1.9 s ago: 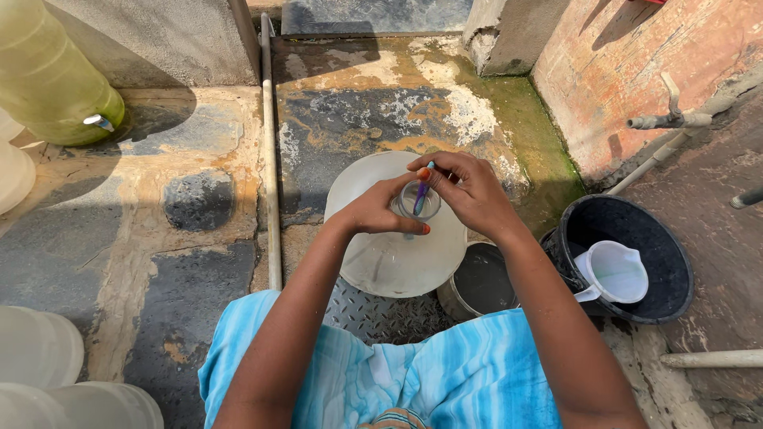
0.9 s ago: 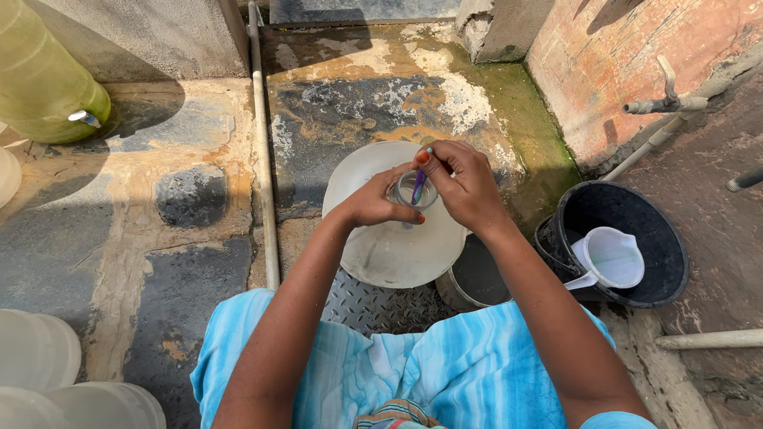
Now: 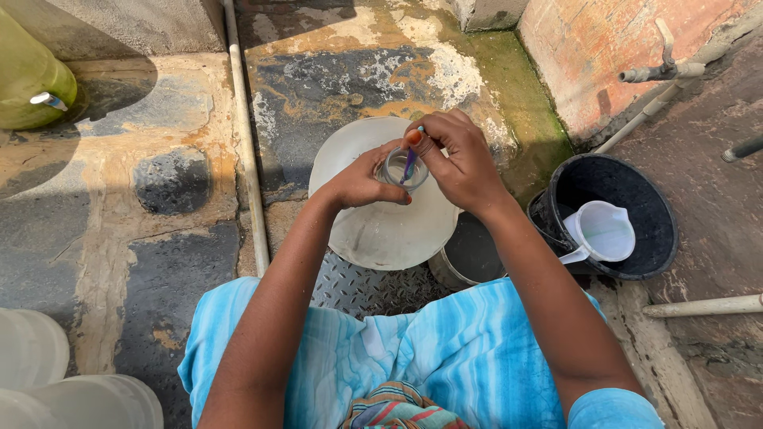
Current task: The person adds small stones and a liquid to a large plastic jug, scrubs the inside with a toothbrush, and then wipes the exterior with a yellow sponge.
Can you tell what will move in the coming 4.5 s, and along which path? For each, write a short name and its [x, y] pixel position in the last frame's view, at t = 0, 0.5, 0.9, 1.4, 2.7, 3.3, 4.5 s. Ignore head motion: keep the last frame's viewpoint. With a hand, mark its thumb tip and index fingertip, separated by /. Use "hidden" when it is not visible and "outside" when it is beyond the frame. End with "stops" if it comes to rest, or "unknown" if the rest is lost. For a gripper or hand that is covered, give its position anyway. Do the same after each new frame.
purple and light blue toothbrush: [410, 160] [410, 158] [442, 155] [438, 157] [412, 167] [413, 165] [412, 177]
left hand: [402, 202]/[415, 150] [402, 203]/[415, 151] [399, 205]/[414, 164] [398, 205]/[416, 161] [404, 219]/[417, 157] [406, 208]/[418, 161] [396, 224]/[414, 169]
right hand: [412, 129]/[414, 140] [411, 136]/[412, 142] [457, 135]/[451, 146] [453, 138]/[449, 149] [406, 137]/[414, 150] [420, 145]/[422, 154] [409, 149]/[413, 166]

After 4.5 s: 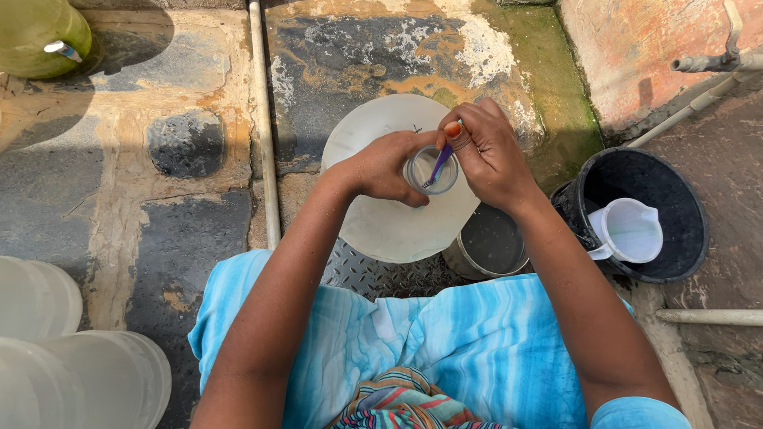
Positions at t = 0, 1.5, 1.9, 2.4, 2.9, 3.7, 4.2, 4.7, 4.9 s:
purple and light blue toothbrush: [442, 157] [438, 156] [431, 165] [431, 166] [432, 169] [434, 130] [439, 153] [433, 164] [472, 161]
left hand: [418, 205]/[443, 148] [413, 200]/[436, 146] [415, 199]/[439, 140] [416, 203]/[442, 142] [414, 203]/[439, 153] [431, 169]/[418, 113] [420, 205]/[442, 133] [412, 200]/[447, 139] [405, 197]/[443, 150]
right hand: [443, 126]/[444, 145] [438, 124]/[442, 134] [426, 135]/[433, 141] [426, 141]/[440, 149] [432, 151]/[440, 153] [447, 111]/[443, 114] [444, 126]/[440, 138] [430, 141]/[439, 146] [493, 137]/[490, 144]

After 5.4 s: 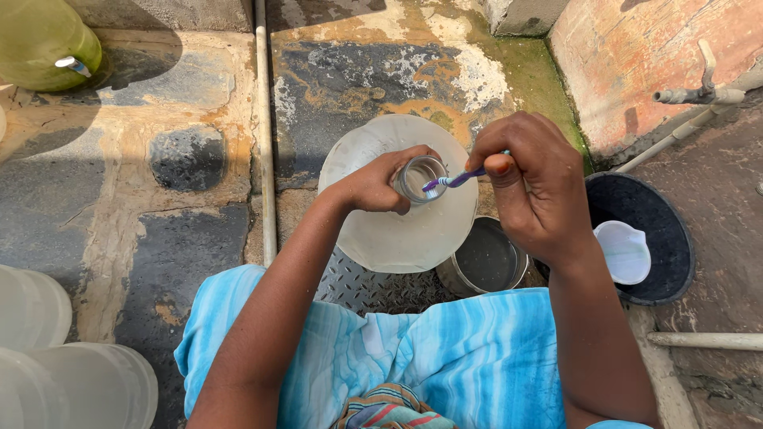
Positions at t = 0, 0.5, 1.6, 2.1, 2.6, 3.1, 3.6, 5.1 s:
purple and light blue toothbrush: [464, 176] [460, 185] [447, 163] [441, 170] [437, 167] [440, 170] [446, 177] [461, 191]
left hand: [398, 209]/[436, 170] [399, 215]/[440, 176] [412, 202]/[437, 149] [407, 198]/[436, 157] [405, 205]/[439, 160] [404, 209]/[438, 171] [403, 209]/[439, 169] [407, 217]/[444, 181]
right hand: [479, 157]/[478, 168] [477, 159]/[475, 172] [454, 137]/[452, 144] [448, 138]/[448, 150] [442, 133]/[444, 148] [451, 142]/[453, 155] [450, 161]/[456, 167] [476, 202]/[484, 197]

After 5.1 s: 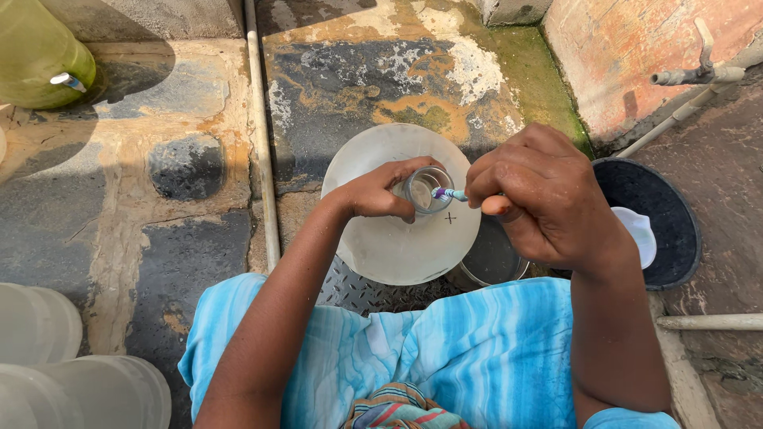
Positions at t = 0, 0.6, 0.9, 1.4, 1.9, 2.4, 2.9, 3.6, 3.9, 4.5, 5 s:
large translucent plastic water jug: [402, 204] [388, 195] [390, 195] [395, 195] [396, 190] [396, 191] [394, 193] [390, 190] [401, 208] [402, 205] [397, 193]
purple and light blue toothbrush: [459, 194] [431, 158] [442, 168] [425, 187] [458, 183] [455, 185] [461, 191] [442, 155] [445, 178] [434, 193] [450, 160]
left hand: [407, 220]/[443, 181] [425, 205]/[427, 144] [424, 218]/[436, 156] [420, 225]/[434, 181] [403, 208]/[434, 172] [405, 211]/[438, 174] [400, 211]/[433, 177] [424, 197]/[419, 138] [427, 226]/[437, 164] [422, 230]/[443, 182] [440, 191]/[420, 142]
right hand: [474, 205]/[483, 199] [442, 144]/[441, 145] [450, 143]/[445, 156] [427, 177]/[427, 169] [468, 163]/[469, 168] [471, 164]/[468, 170] [480, 180]/[478, 183] [465, 137]/[453, 141] [455, 145]/[446, 163] [427, 167]/[434, 173] [470, 153]/[464, 151]

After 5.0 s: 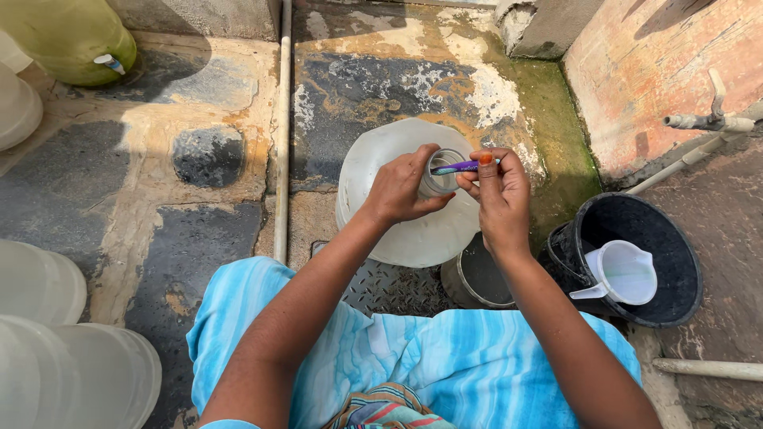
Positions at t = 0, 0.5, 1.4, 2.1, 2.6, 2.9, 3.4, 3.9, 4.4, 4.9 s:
large translucent plastic water jug: [410, 193] [401, 207] [410, 210] [411, 208] [414, 194] [405, 193] [420, 202] [416, 195] [410, 197] [410, 197]
purple and light blue toothbrush: [463, 166] [465, 180] [469, 185] [449, 202] [457, 179] [461, 178] [454, 201] [461, 183] [463, 179] [463, 176]
left hand: [450, 196]/[436, 147] [442, 218]/[451, 169] [443, 231]/[458, 178] [422, 236]/[447, 202] [452, 212]/[451, 161] [437, 215]/[449, 163] [439, 235]/[465, 183] [449, 215]/[455, 164] stops
right hand: [483, 161]/[477, 158] [477, 172]/[467, 172] [484, 168]/[477, 170] [445, 201]/[451, 194] [461, 159]/[463, 165] [485, 164]/[469, 169] [446, 193]/[451, 188] [467, 167]/[465, 172] [486, 157]/[474, 167] [475, 149]/[470, 159]

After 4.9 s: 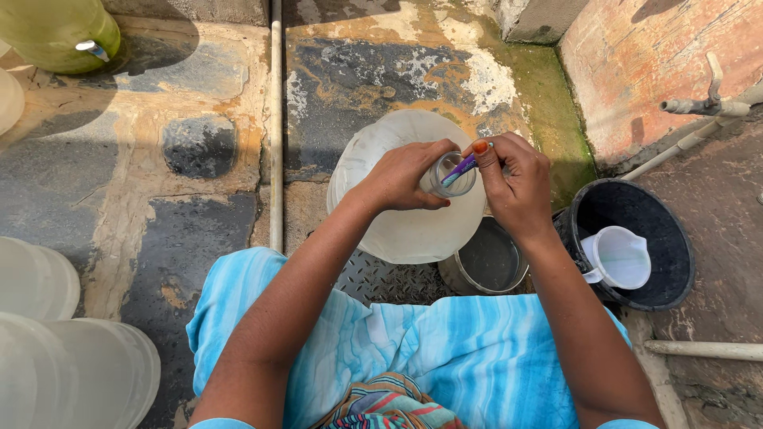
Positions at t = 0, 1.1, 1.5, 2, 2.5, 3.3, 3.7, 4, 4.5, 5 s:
purple and light blue toothbrush: [464, 166] [465, 166] [449, 171] [449, 168] [451, 166] [482, 176] [471, 171] [490, 185] [505, 172] [510, 165]
left hand: [442, 207]/[454, 153] [441, 208]/[450, 156] [441, 204]/[447, 154] [441, 204]/[444, 159] [444, 204]/[451, 156] [445, 202]/[453, 155] [447, 200]/[451, 145] [435, 216]/[456, 159] [434, 208]/[455, 157] [449, 192]/[451, 135]
right hand: [477, 139]/[471, 149] [483, 140]/[476, 150] [453, 143]/[448, 153] [455, 142]/[453, 153] [461, 136]/[456, 150] [508, 158]/[501, 170] [486, 145]/[481, 160] [524, 169]/[510, 180] [544, 154]/[527, 169] [541, 150]/[528, 163]

